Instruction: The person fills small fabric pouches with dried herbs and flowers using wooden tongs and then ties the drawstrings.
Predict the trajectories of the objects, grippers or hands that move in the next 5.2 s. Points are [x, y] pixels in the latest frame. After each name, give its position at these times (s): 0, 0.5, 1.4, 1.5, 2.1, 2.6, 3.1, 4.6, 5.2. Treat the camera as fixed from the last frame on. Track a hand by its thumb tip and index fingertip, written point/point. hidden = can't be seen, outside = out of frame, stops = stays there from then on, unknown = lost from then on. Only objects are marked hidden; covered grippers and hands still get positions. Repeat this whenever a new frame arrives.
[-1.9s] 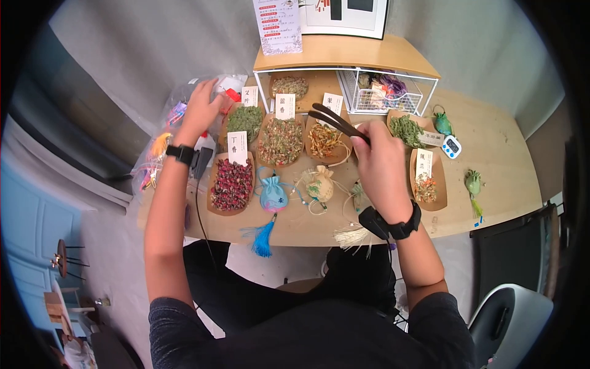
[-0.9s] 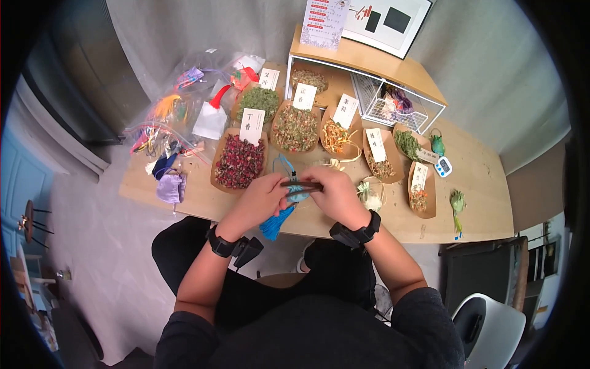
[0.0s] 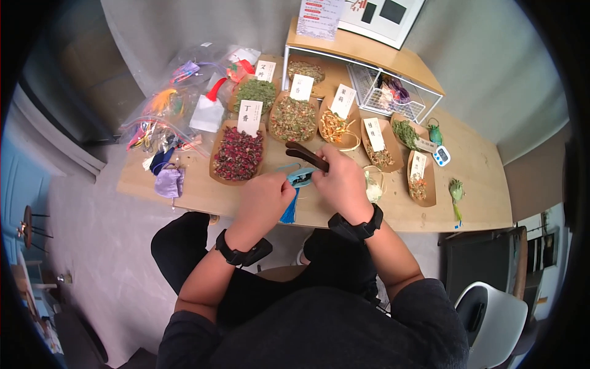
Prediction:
dark wooden tongs: [313, 160] [312, 164] [335, 155] [337, 154] [336, 157] [323, 173] [334, 145] [371, 123] [354, 126]
light blue drawstring pouch with blue tassel: [299, 178] [299, 184] [309, 176] [313, 175] [323, 185] [322, 198] [321, 184] [308, 108] [310, 98]
left hand: [287, 185]/[281, 187] [288, 185]/[277, 184] [298, 184]/[291, 173] [303, 189]/[297, 173] [296, 185]/[301, 185] [283, 175]/[294, 176] [304, 176]/[320, 167] [275, 102]/[290, 89] [274, 87]/[292, 76]
right hand: [319, 171]/[322, 157] [313, 181]/[315, 172] [325, 171]/[327, 171] [328, 168]/[329, 168] [326, 171]/[327, 167] [320, 185]/[326, 175] [322, 162]/[325, 161] [363, 136]/[358, 136] [358, 132]/[359, 132]

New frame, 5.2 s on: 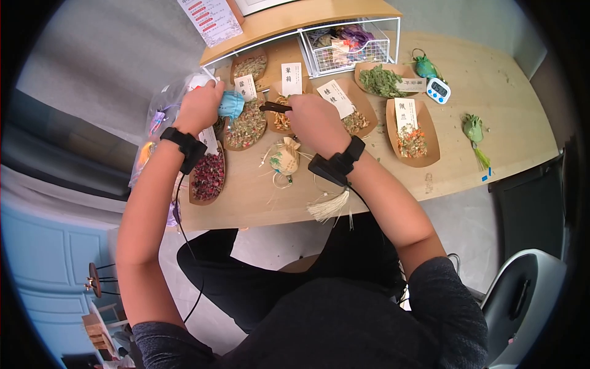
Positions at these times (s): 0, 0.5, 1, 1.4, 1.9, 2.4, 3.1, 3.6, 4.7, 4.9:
dark wooden tongs: [284, 109] [245, 104] [249, 97] [236, 93] [234, 98] [236, 97] [238, 96] [239, 96] [241, 99] [244, 93]
light blue drawstring pouch with blue tassel: [230, 105] [218, 102] [219, 105] [214, 102] [219, 108] [225, 107] [223, 108] [220, 111] [224, 114] [227, 111]
left hand: [206, 108]/[218, 90] [198, 110]/[204, 92] [200, 115]/[205, 95] [205, 124]/[206, 99] [206, 126]/[207, 104] [212, 121]/[216, 101] [203, 115]/[212, 98] [206, 126]/[211, 101] [212, 132]/[209, 113] [217, 130]/[214, 110]
right hand: [290, 113]/[295, 112] [257, 100]/[258, 99] [258, 91]/[265, 87] [237, 97]/[241, 95] [236, 94]/[249, 97] [236, 100]/[246, 104] [238, 100]/[246, 105] [239, 102]/[241, 97] [253, 98]/[257, 97] [242, 97]/[245, 95]

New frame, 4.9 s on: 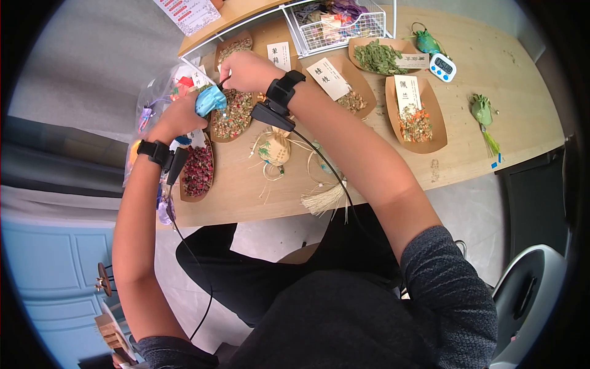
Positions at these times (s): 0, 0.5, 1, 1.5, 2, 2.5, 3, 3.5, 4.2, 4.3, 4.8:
dark wooden tongs: [225, 80] [224, 80] [222, 86] [221, 87] [226, 87] [224, 85] [214, 80] [212, 73] [223, 82] [226, 84] [229, 83]
right hand: [223, 85]/[227, 82] [223, 82]/[227, 79] [220, 78]/[229, 77] [216, 82]/[226, 87] [226, 86]/[226, 86] [221, 92]/[223, 86] [218, 81]/[219, 76] [210, 78]/[213, 70] [226, 76]/[234, 73] [229, 77]/[238, 75] [229, 76]/[240, 75]

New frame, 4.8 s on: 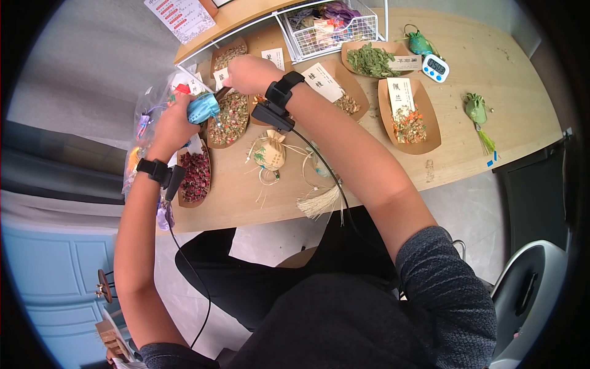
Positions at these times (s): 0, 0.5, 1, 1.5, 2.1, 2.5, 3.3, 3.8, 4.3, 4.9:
dark wooden tongs: [224, 90] [232, 87] [232, 107] [235, 101] [230, 99] [235, 85] [206, 86] [211, 82] [206, 86] [205, 83]
light blue drawstring pouch with blue tassel: [202, 108] [199, 107] [198, 102] [197, 104] [196, 104] [198, 107] [193, 105] [194, 107] [195, 103] [194, 98]
right hand: [224, 83]/[235, 82] [241, 78]/[249, 76] [242, 89]/[242, 90] [235, 85]/[246, 80] [241, 81]/[240, 81] [239, 74]/[251, 71] [208, 80]/[217, 77] [211, 87]/[208, 80] [212, 84]/[224, 79] [213, 80]/[218, 75]

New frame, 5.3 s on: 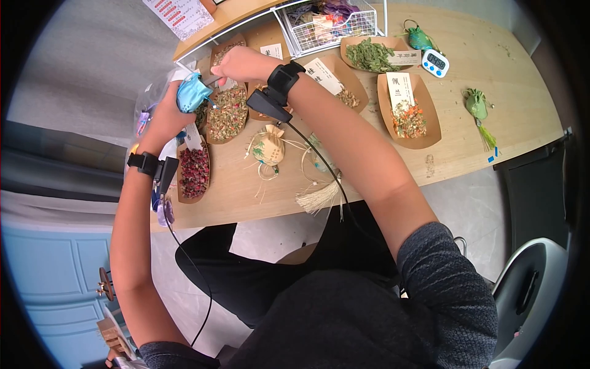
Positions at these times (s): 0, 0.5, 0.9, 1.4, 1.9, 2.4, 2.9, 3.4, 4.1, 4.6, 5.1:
dark wooden tongs: [212, 78] [212, 78] [214, 73] [214, 78] [215, 82] [211, 85] [217, 84] [210, 82] [210, 80] [234, 69] [224, 70]
light blue drawstring pouch with blue tassel: [193, 93] [196, 94] [196, 97] [198, 97] [202, 103] [203, 104] [201, 105] [197, 105] [197, 104] [193, 109] [196, 166]
left hand: [192, 114]/[184, 82] [187, 109]/[188, 77] [194, 114]/[190, 82] [201, 115]/[192, 85] [191, 121]/[194, 89] [192, 123]/[193, 91] [185, 120]/[189, 96] [188, 122]/[187, 97] [198, 125]/[195, 118] [196, 128]/[191, 99] [213, 171]/[178, 152]
right hand: [212, 75]/[224, 83] [206, 76]/[218, 81] [208, 80]/[212, 76] [212, 78]/[216, 72] [213, 83]/[216, 79] [207, 83]/[219, 88] [217, 73]/[223, 73] [208, 80]/[208, 78] [214, 74]/[210, 71] [239, 49]/[244, 49] [230, 57]/[233, 59]

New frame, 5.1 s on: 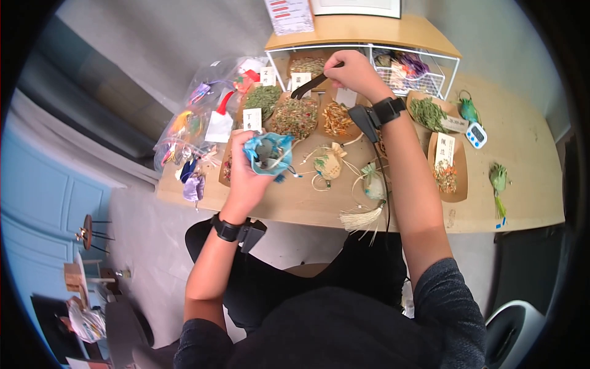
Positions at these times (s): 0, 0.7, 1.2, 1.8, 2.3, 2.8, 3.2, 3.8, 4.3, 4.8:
dark wooden tongs: [317, 80] [294, 69] [283, 74] [300, 80] [301, 85] [303, 86] [303, 86] [303, 80] [315, 63] [305, 48]
light blue drawstring pouch with blue tassel: [269, 154] [259, 151] [261, 100] [280, 101] [273, 104] [276, 103] [275, 102] [276, 100] [256, 94] [246, 151]
left hand: [283, 165]/[257, 135] [268, 161]/[240, 140] [265, 118]/[250, 91] [261, 107]/[268, 93] [255, 114]/[264, 92] [259, 113]/[268, 91] [257, 114]/[267, 90] [258, 111]/[268, 88] [254, 108]/[246, 83] [263, 148]/[221, 140]
right hand: [327, 71]/[328, 75] [309, 31]/[306, 36] [281, 60]/[282, 65] [301, 70]/[304, 73] [303, 68]/[308, 69] [308, 70]/[311, 73] [307, 66]/[314, 66] [305, 72]/[306, 79] [332, 44]/[333, 47] [321, 35]/[320, 39]

